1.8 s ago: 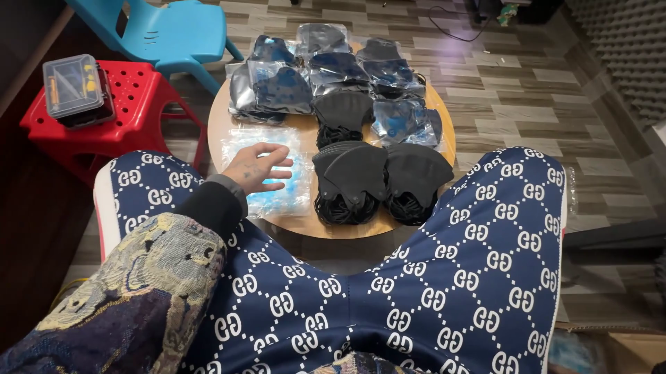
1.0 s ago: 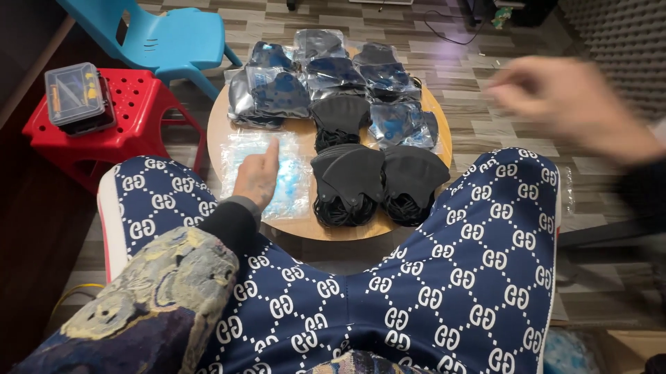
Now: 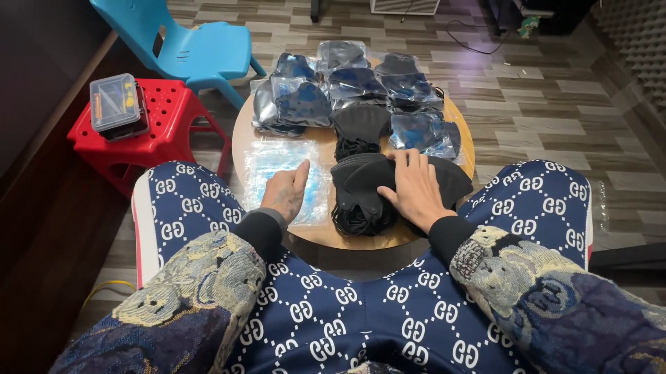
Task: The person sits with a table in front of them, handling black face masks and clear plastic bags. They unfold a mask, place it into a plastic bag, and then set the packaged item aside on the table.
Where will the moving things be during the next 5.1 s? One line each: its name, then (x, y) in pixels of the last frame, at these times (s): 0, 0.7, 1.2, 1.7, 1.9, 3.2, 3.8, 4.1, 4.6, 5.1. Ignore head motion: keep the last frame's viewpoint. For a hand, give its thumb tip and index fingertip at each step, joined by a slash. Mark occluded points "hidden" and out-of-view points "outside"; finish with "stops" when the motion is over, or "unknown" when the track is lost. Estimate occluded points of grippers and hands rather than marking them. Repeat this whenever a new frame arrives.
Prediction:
black face mask bunch: (363, 181) (375, 182) (345, 190) (336, 195) (336, 195) (319, 183) (342, 193) (345, 193) (354, 191) (355, 193)
black face mask: hidden hidden hidden (371, 175) (371, 175) (374, 190) (346, 190) hidden hidden hidden
left hand: (306, 160)/(296, 193) (338, 167)/(328, 176) (340, 170)/(339, 179) (326, 175)/(319, 185) (327, 177)/(318, 187) (307, 171)/(301, 182) (322, 138)/(332, 169) (334, 161)/(336, 178) (321, 159)/(332, 155) (335, 157)/(348, 161)
right hand: (383, 190)/(391, 158) (404, 164)/(398, 161) (374, 177)/(371, 179) (382, 193)/(390, 168) (382, 193)/(393, 165) (398, 164)/(394, 159) (370, 183)/(372, 179) (367, 177)/(368, 184) (373, 171)/(366, 184) (370, 170)/(364, 180)

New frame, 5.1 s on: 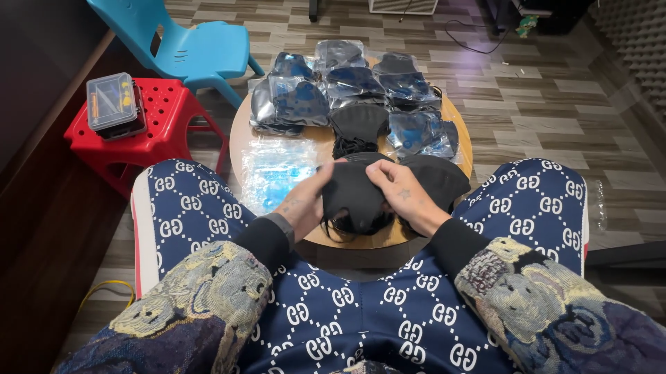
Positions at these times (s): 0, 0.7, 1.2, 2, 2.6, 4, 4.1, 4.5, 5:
black face mask bunch: (354, 192) (323, 186) (325, 189) (323, 188) (333, 192) (350, 191) (349, 191) (349, 194) (334, 189)
black face mask: hidden (368, 175) (368, 175) (382, 166) (346, 189) hidden hidden hidden hidden
left hand: (333, 156)/(347, 160) (312, 170)/(311, 183) (315, 170)/(313, 185) (312, 170)/(309, 183) (330, 168)/(327, 184) (320, 159)/(330, 156) (320, 158)/(331, 156) (330, 152)/(348, 158) (330, 166)/(327, 180)
right hand: (369, 169)/(363, 179) (374, 188)/(380, 172) (381, 188)/(392, 163) (413, 151)/(407, 148) (368, 179)/(366, 170) (364, 171)/(357, 184) (364, 173)/(357, 186) (360, 169)/(356, 181) (379, 172)/(374, 177)

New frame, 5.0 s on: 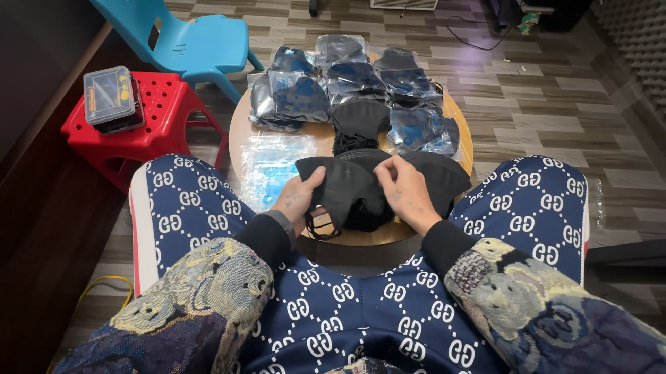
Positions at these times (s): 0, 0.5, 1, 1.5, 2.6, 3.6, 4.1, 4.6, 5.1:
black face mask bunch: (335, 185) (334, 185) (333, 186) (325, 181) (346, 192) (351, 187) (349, 189) (328, 183) (328, 183)
black face mask: hidden (372, 171) (372, 171) (401, 159) (348, 191) hidden hidden hidden hidden
left hand: (332, 162)/(328, 176) (328, 163)/(320, 176) (327, 163)/(320, 175) (312, 162)/(308, 173) (334, 148)/(338, 173) (315, 149)/(338, 149) (347, 167)/(343, 180) (320, 164)/(315, 176) (322, 164)/(315, 176)
right hand: (381, 168)/(376, 173) (376, 189)/(389, 159) (386, 174)/(395, 165) (427, 149)/(426, 145) (364, 176)/(370, 172) (365, 169)/(359, 184) (364, 164)/(360, 178) (373, 190)/(383, 166) (383, 181)/(394, 164)

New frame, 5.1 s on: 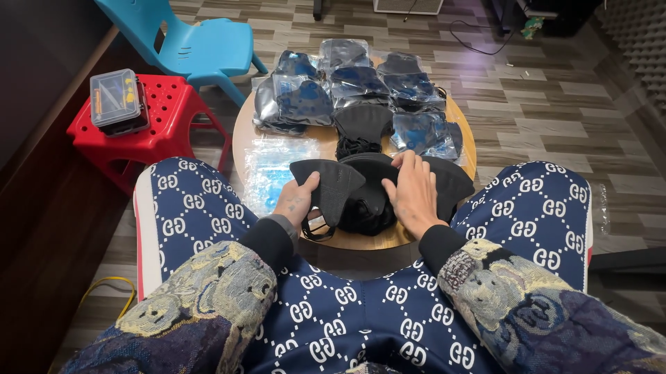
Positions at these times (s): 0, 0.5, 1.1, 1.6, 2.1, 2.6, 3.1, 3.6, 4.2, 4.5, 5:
black face mask bunch: (331, 186) (329, 186) (321, 180) (336, 190) (347, 191) (353, 187) (355, 191) (349, 195) (318, 185) stops
black face mask: (371, 175) (375, 170) (397, 164) (353, 191) (348, 190) hidden hidden hidden hidden hidden hidden
black face mask: hidden hidden hidden hidden hidden hidden hidden hidden (365, 175) (365, 175) (380, 175)
left hand: (325, 167)/(317, 178) (322, 166)/(316, 177) (312, 165)/(309, 176) (340, 164)/(340, 178) (332, 146)/(337, 173) (316, 148)/(334, 154) (325, 155)/(339, 156) (351, 171)/(347, 183) (309, 170)/(302, 180) stops
right hand: (385, 184)/(396, 167) (397, 162)/(397, 160) (422, 151)/(417, 148) (374, 178)/(375, 170) (368, 177)/(376, 178) (372, 171)/(366, 185) (368, 174)/(360, 190) (362, 167)/(358, 180) (376, 193)/(386, 168) (380, 191)/(392, 163) (407, 156)/(407, 153)

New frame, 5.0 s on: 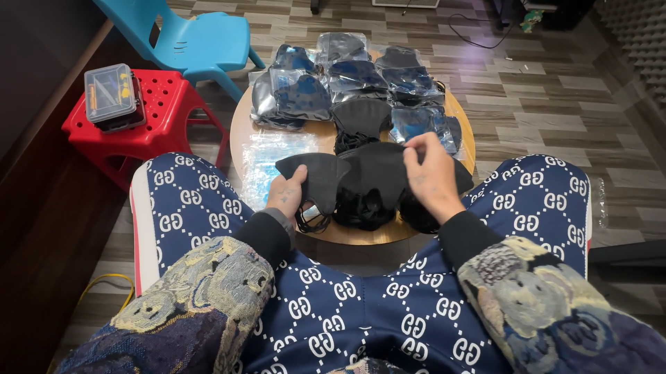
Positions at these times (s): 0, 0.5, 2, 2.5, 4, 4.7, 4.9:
black face mask bunch: (316, 179) (335, 188) (350, 184) (334, 184) (312, 172) (345, 187) (344, 187)
black face mask: (379, 171) (345, 188) hidden hidden hidden hidden hidden
left hand: (307, 164)/(298, 173) (337, 166)/(333, 174) (313, 146)/(336, 146) (326, 162)/(323, 179) (309, 158)/(305, 172) (329, 138)/(341, 168) (336, 153)/(336, 175)
right hand: (407, 153)/(406, 150) (366, 173)/(367, 169) (364, 165)/(356, 181) (369, 167)/(367, 170) (379, 167)/(374, 160) (366, 173)/(369, 172) (365, 171)/(371, 168)

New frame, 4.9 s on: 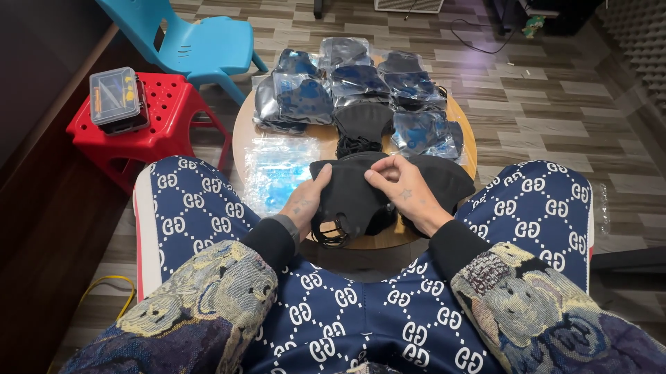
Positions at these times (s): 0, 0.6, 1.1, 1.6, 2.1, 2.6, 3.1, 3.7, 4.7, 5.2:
black face mask bunch: (347, 191) (353, 188) (356, 189) (339, 188) (334, 187) (334, 188) (319, 179) (341, 193) (352, 185) (352, 188)
black face mask: hidden hidden hidden hidden (369, 173) (369, 173) (383, 176) (347, 191) hidden hidden
left hand: (339, 157)/(338, 179) (318, 152)/(331, 146) (323, 153)/(339, 150) (338, 173)/(331, 182) (328, 173)/(319, 184) (328, 174)/(320, 186) (312, 167)/(308, 180) (351, 173)/(345, 180) (310, 148)/(331, 144) (317, 148)/(336, 148)
right hand: (367, 175)/(374, 172) (370, 169)/(363, 183) (368, 166)/(363, 183) (366, 168)/(365, 178) (373, 190)/(382, 159) (380, 172)/(390, 160) (410, 154)/(407, 151) (363, 180)/(369, 174) (367, 165)/(361, 180) (364, 170)/(356, 186)

